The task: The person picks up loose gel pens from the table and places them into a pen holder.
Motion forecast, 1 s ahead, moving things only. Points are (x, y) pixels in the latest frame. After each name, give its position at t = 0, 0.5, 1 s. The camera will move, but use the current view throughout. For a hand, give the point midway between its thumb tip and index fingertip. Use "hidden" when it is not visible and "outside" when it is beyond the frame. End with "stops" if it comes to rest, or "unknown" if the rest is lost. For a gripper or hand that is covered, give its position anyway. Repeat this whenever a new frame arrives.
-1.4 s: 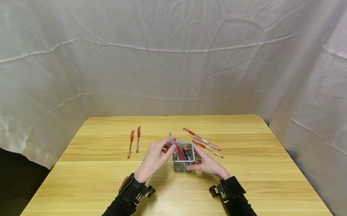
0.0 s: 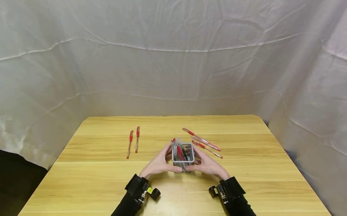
right hand: (186, 156) (189, 158) (202, 150)

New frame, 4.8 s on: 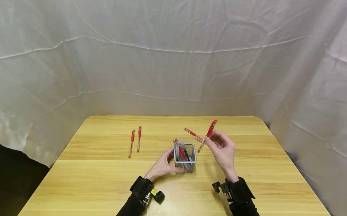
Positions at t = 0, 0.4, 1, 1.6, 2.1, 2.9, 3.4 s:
red-capped gel pen: (207, 136) (202, 138) (194, 143) (193, 146) (191, 149) stops
right hand: (209, 137) (203, 139) (196, 142) (194, 144) (193, 146) (192, 144) (201, 140)

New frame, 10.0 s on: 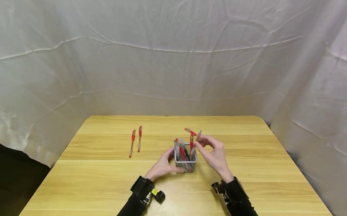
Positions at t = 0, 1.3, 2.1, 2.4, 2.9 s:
pale pink translucent gel pen: (196, 143) (188, 150) stops
right hand: (197, 143) (201, 141) (204, 139) (205, 138) (205, 137)

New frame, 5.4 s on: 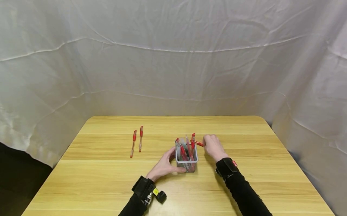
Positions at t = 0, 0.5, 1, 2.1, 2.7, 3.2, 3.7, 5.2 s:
red-capped gel pen: (204, 145) (206, 144) (209, 143) (216, 136) (213, 136) (202, 143) (197, 147) (194, 151)
right hand: (207, 146) (208, 146) (208, 143) (216, 136) (214, 137) (203, 144) (198, 147) (189, 155)

